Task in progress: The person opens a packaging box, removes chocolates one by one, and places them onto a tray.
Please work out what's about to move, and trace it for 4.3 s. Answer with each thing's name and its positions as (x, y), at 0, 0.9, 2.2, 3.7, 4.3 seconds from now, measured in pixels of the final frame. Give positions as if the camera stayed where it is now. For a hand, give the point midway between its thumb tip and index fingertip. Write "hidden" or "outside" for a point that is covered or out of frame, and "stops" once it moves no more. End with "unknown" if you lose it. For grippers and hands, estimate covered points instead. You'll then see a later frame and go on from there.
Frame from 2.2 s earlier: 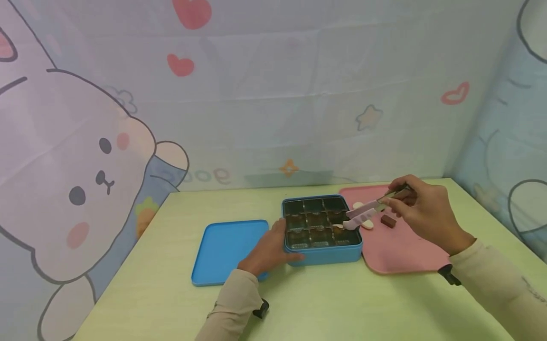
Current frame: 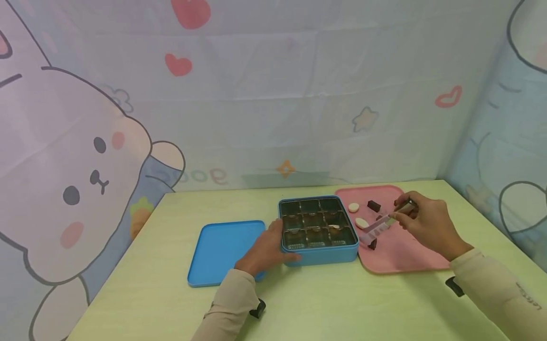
pink-tipped metal tongs: (387, 222) (383, 204) (363, 207) (354, 209) (349, 207)
right hand: (385, 209) (385, 195) (362, 196) (352, 199) (346, 192)

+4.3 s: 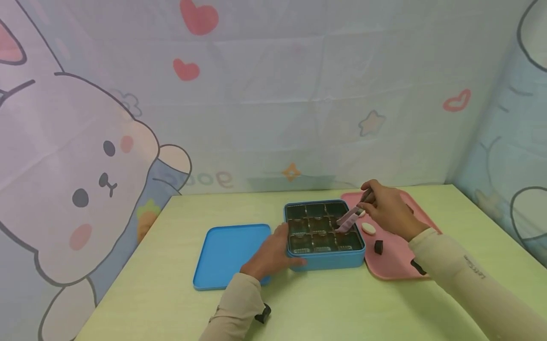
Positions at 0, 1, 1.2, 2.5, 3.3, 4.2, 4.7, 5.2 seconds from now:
pink-tipped metal tongs: (356, 211) (354, 212) (353, 215) (356, 212) (376, 201) (417, 218) (421, 224) (420, 226)
white chocolate block: hidden hidden hidden hidden (353, 217) (393, 235) (400, 243) (401, 245)
right hand: (352, 196) (352, 194) (347, 198) (354, 195) (379, 184) (417, 200) stops

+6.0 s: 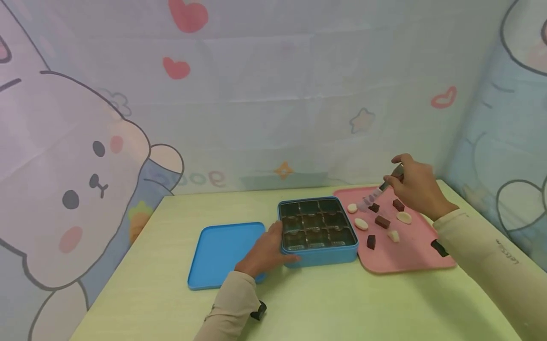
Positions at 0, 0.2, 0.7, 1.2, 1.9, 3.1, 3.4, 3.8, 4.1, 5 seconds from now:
pink-tipped metal tongs: (381, 188) (362, 183) (341, 191) (335, 192) (336, 194) (390, 186) (414, 193) (435, 205) (435, 207) (432, 211)
round dark chocolate: hidden hidden hidden hidden hidden (375, 209) (398, 214) (419, 227) (420, 230) (410, 226)
right hand: (379, 170) (360, 166) (338, 173) (331, 174) (329, 179) (388, 168) (409, 175) (428, 186) (428, 189) (424, 191)

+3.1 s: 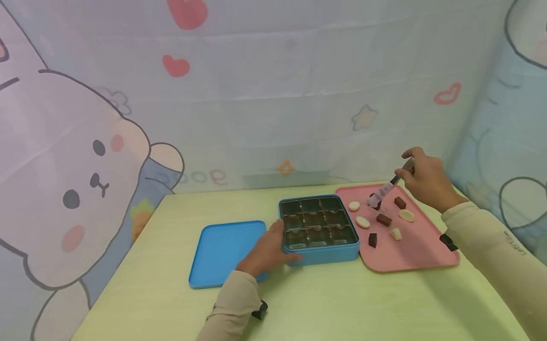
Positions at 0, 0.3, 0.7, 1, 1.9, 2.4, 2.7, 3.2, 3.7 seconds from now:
pink-tipped metal tongs: (391, 183) (415, 189) (436, 202) (436, 204) (432, 207) (435, 206) (438, 205) (458, 196) (473, 209)
round dark chocolate: (376, 206) (399, 210) (420, 223) (421, 226) (410, 223) stops
right hand: (389, 165) (410, 171) (428, 183) (428, 186) (425, 188) (428, 187) (431, 186) (458, 184) (475, 198)

